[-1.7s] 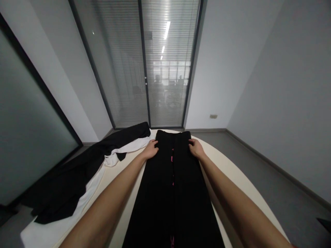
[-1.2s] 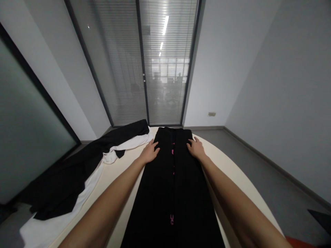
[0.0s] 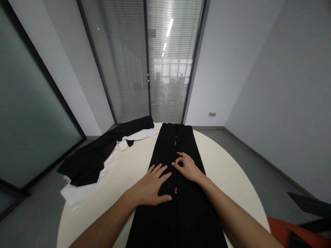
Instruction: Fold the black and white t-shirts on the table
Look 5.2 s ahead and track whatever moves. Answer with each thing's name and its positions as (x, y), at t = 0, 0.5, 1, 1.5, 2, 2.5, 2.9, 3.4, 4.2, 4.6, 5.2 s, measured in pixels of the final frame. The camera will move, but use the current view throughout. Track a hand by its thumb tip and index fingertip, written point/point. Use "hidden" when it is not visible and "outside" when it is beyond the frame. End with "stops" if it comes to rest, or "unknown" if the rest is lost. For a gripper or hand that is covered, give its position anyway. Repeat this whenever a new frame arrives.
black t-shirt with pink print: (175, 172) (176, 171) (176, 172) (176, 171) (176, 170) (175, 171) (176, 171) (176, 171) (177, 163) (177, 163) (177, 159)
left hand: (170, 200)/(173, 175) (174, 215)/(175, 215) (175, 237)/(174, 231) (179, 239)/(178, 235) (180, 242)/(180, 234) (161, 186)/(163, 184) (157, 174)/(157, 176) (157, 174)/(157, 176) (162, 167)/(163, 160) (162, 167)/(163, 161) (160, 157)/(159, 149)
right hand: (173, 163)/(176, 166) (175, 165)/(177, 168) (176, 167)/(177, 168) (175, 166)/(177, 169) (176, 167)/(175, 161) (176, 185)/(174, 184) outside/(170, 239) outside (179, 164)/(176, 159) (194, 198)/(177, 160) (192, 159)/(190, 146)

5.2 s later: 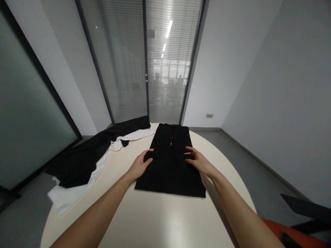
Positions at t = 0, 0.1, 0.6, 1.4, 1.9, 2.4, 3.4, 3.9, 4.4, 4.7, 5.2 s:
black t-shirt with pink print: (171, 160) (171, 160) (172, 155) (172, 153) (170, 159) (167, 181) (167, 184) (168, 184) (168, 178) (168, 177) (168, 174)
left hand: (154, 158)/(154, 149) (154, 155)/(154, 147) (157, 146)/(156, 141) (153, 176)/(152, 168) (147, 189)/(151, 188) (155, 188)/(160, 176) (156, 166)/(159, 164) (148, 163)/(152, 160) (147, 154)/(148, 147) (149, 154)/(147, 145) (146, 157)/(147, 151)
right hand: (187, 159)/(185, 147) (189, 157)/(187, 145) (191, 151)/(191, 141) (170, 179)/(165, 172) (176, 195)/(172, 190) (169, 220)/(171, 213) (177, 172)/(177, 164) (182, 171)/(180, 168) (182, 156)/(178, 150) (183, 156)/(182, 148) (169, 218)/(166, 200)

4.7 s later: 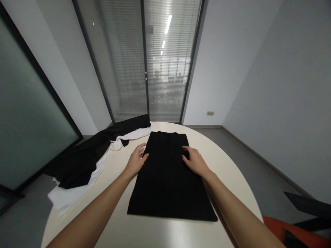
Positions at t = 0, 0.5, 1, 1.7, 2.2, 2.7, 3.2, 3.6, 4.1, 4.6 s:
black t-shirt with pink print: (169, 176) (169, 173) (168, 173) (165, 186) stops
left hand: (149, 153)/(147, 144) (146, 156)/(147, 150) (145, 157)/(145, 150) (142, 173)/(142, 165) (149, 171)/(147, 167) (146, 170)/(147, 167) (144, 171)/(148, 165) (143, 158)/(146, 153) (144, 158)/(145, 148) (144, 156)/(140, 151)
right hand: (184, 155)/(183, 147) (171, 218)/(167, 200) (172, 220)/(163, 211) outside (183, 165)/(183, 164) (187, 169)/(187, 168) (189, 174)/(189, 170) (189, 158)/(189, 156) (186, 157)/(183, 149) (188, 156)/(185, 149)

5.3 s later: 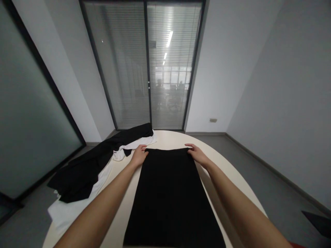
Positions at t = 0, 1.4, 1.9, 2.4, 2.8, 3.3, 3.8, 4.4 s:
left hand: (148, 152)/(147, 146) (146, 169)/(143, 162) (126, 228)/(139, 177) (132, 229)/(148, 191) (133, 222)/(138, 206) (137, 216)/(137, 201) (134, 221)/(135, 203) (133, 226)/(135, 215)
right hand: (188, 152)/(184, 146) (183, 168)/(184, 159) (191, 176)/(188, 168) (191, 179)/(188, 171) (192, 180)/(188, 171) (198, 186)/(198, 178) outside/(200, 199) (214, 235)/(203, 216)

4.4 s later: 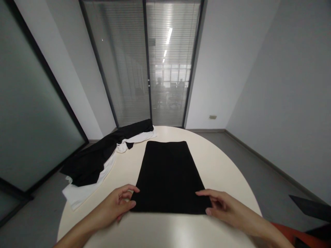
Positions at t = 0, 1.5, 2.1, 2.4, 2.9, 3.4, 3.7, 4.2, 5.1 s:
left hand: (137, 201)/(139, 195) (164, 167)/(164, 156) (163, 159)/(161, 153) (159, 156)/(158, 149) (151, 150)/(151, 146) (146, 150)/(145, 146) (147, 150)/(148, 147) (146, 145)/(146, 141) (149, 143)/(149, 142)
right hand: (206, 207)/(198, 195) (166, 167)/(165, 159) (173, 155)/(175, 148) (174, 155)/(176, 148) (183, 150)/(183, 146) (186, 148)/(187, 148) (185, 146)/(187, 141) (188, 143)/(189, 140) (194, 147)/(193, 146)

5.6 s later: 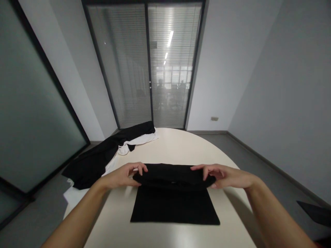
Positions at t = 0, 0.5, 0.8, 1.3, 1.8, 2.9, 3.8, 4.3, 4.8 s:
left hand: (142, 185)/(139, 177) (136, 211)/(138, 201) (140, 217)/(139, 207) (142, 169)/(146, 164) (144, 171)/(147, 167) (146, 169)/(146, 165) (145, 167)/(146, 164) (164, 170)/(163, 158) (165, 178)/(163, 164)
right hand: (212, 187)/(206, 182) (219, 215)/(209, 206) (219, 218)/(208, 209) (203, 175)/(198, 169) (199, 175)/(193, 170) (196, 172)/(191, 167) (197, 164)/(192, 164) (195, 168)/(189, 163) (183, 171)/(176, 163)

